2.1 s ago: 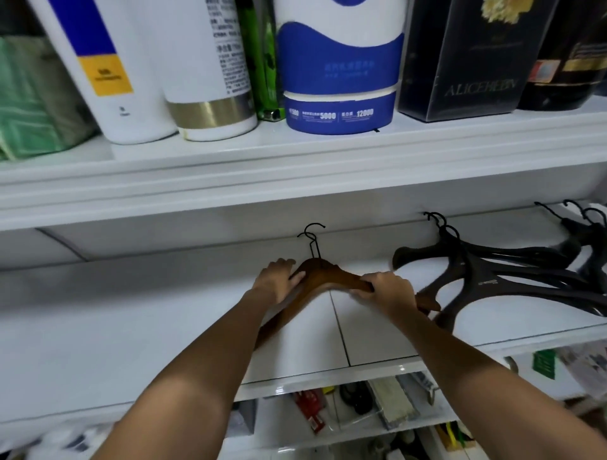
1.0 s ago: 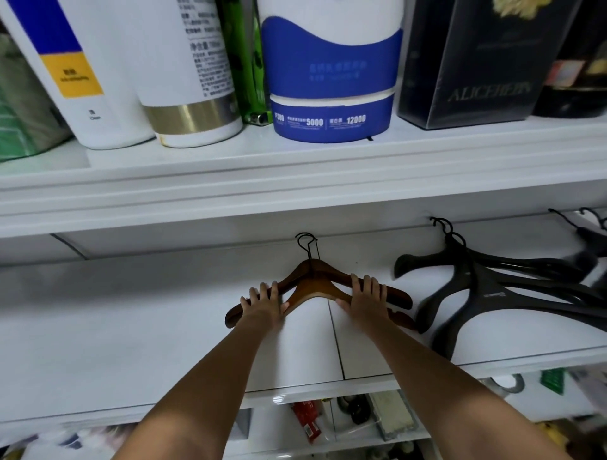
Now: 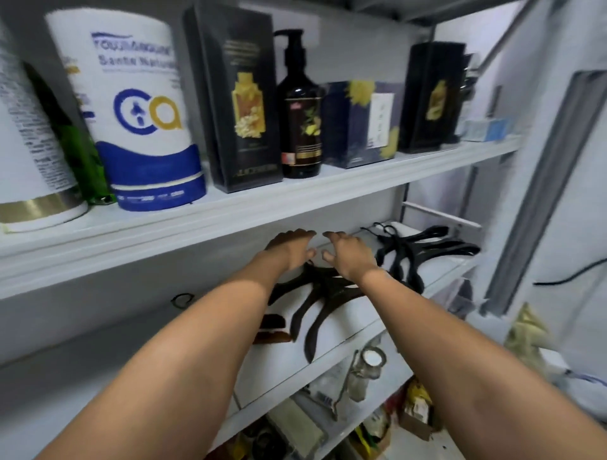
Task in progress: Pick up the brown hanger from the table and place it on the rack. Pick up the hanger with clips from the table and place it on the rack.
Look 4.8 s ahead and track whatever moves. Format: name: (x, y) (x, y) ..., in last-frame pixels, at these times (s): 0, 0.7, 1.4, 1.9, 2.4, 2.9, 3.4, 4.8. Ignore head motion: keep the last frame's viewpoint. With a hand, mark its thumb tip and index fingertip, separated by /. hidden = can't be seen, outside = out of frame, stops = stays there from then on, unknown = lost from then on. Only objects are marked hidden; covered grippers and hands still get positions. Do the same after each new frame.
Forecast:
left hand: (316, 249)/(314, 229) outside outside unknown
right hand: (323, 250)/(326, 232) outside outside unknown

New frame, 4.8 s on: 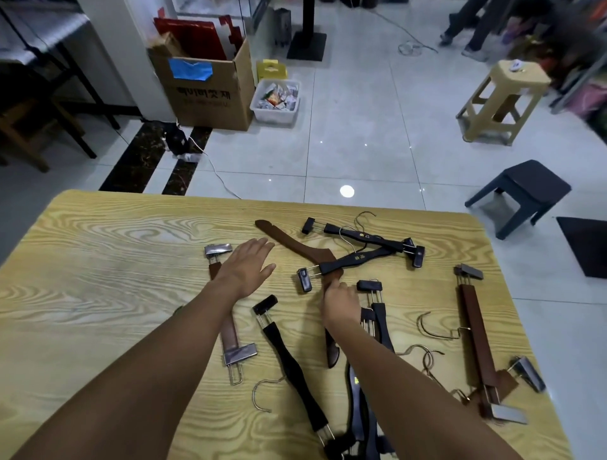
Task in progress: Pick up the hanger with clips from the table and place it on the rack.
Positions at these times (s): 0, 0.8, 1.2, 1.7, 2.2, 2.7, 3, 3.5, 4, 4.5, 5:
dark brown wooden hanger: (325, 261) (319, 265) (305, 278) (268, 277) (283, 229) (342, 216) (341, 236) (324, 252) (311, 256) (313, 256) (313, 251)
left hand: (274, 260)/(272, 238) (268, 245)/(269, 220) (240, 236)/(241, 206) (206, 232)/(203, 196) (223, 226)/(227, 189) (293, 285)/(301, 258) (293, 322)/(300, 298) (286, 355)/(292, 332) (279, 358)/(293, 336) (283, 351)/(292, 337) (287, 347)/(290, 337)
right hand: (333, 297)/(340, 281) (334, 294)/(334, 279) (317, 304)/(324, 295) (276, 307)/(286, 301) (305, 260)/(317, 255) (373, 245)/(374, 239) (364, 261)/(372, 262) (344, 273)/(354, 270) (330, 277)/(342, 275) (332, 278)/(344, 277) (335, 272)/(346, 271)

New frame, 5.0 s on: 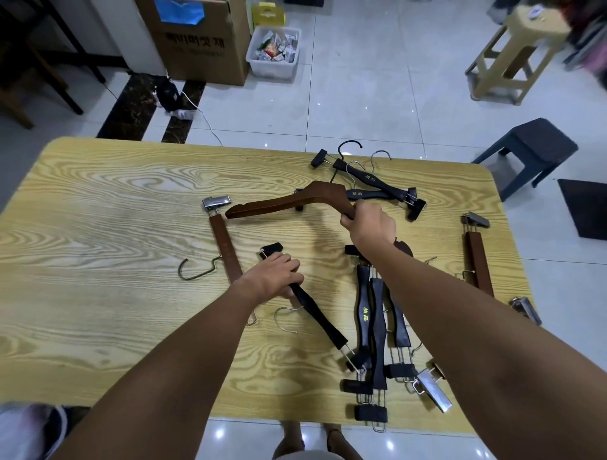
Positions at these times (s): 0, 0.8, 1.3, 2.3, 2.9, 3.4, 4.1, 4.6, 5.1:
dark brown wooden hanger: (324, 193) (337, 155) (302, 75) outside hidden hidden hidden hidden hidden
black hanger with clips: (308, 304) (309, 271) (258, 218) outside hidden hidden hidden hidden hidden
left hand: (299, 287)/(301, 278) (294, 263)/(290, 250) (239, 206)/(232, 196) outside unknown
right hand: (347, 214)/(358, 214) (365, 179)/(377, 182) (345, 102)/(357, 107) outside unknown

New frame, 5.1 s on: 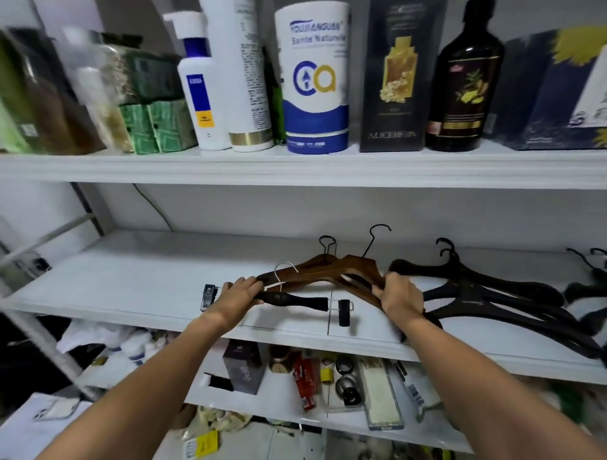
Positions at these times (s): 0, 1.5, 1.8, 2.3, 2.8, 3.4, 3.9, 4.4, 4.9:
dark brown wooden hanger: (356, 267) (325, 305) (328, 302) (326, 298) (336, 308) stops
black hanger with clips: (281, 299) (268, 281) (264, 279) (239, 278) (215, 268) (233, 263) (236, 262) (228, 263) (228, 263)
left hand: (263, 296)/(261, 290) (253, 273)/(253, 272) (248, 273)/(246, 272) (220, 271)/(220, 270) (196, 263)/(196, 264) (216, 258)/(216, 256) (222, 256)/(224, 246) (257, 240)/(265, 218) (385, 275)/(406, 249)
right hand: (375, 284)/(384, 287) (323, 296)/(332, 277) (322, 294)/(330, 275) (304, 267)/(309, 251) (283, 261)/(290, 248) (281, 261)/(287, 250) (281, 259)/(286, 247) (279, 245)/(288, 225) (432, 312)/(456, 283)

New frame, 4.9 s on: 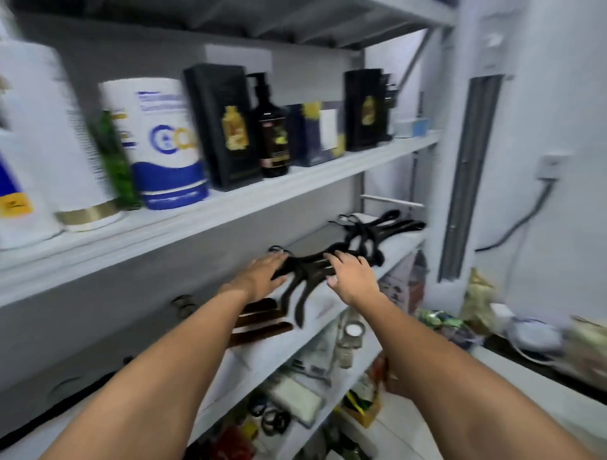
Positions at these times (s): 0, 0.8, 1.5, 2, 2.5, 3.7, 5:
left hand: (287, 274)/(286, 250) outside outside outside outside unknown
right hand: (328, 276)/(326, 252) outside outside outside unknown

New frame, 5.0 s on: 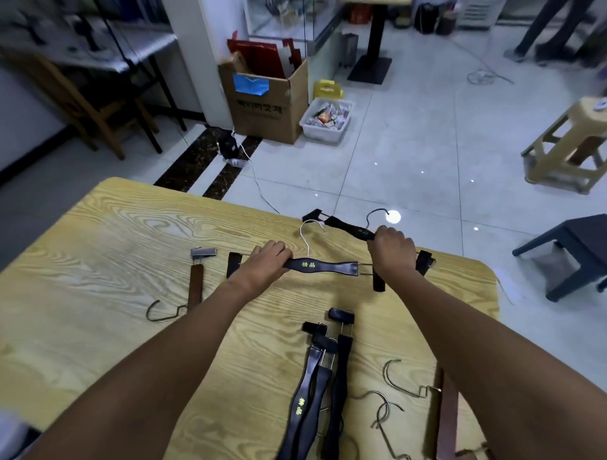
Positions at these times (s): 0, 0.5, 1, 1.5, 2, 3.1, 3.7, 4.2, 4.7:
black hanger with clips: (306, 265) (184, 286) outside hidden hidden hidden hidden hidden hidden
black hanger with clips: (363, 233) (259, 209) outside hidden hidden hidden hidden hidden hidden
left hand: (290, 261)/(291, 249) (159, 298)/(159, 282) outside unknown
right hand: (376, 243)/(382, 238) (266, 215)/(289, 214) outside unknown

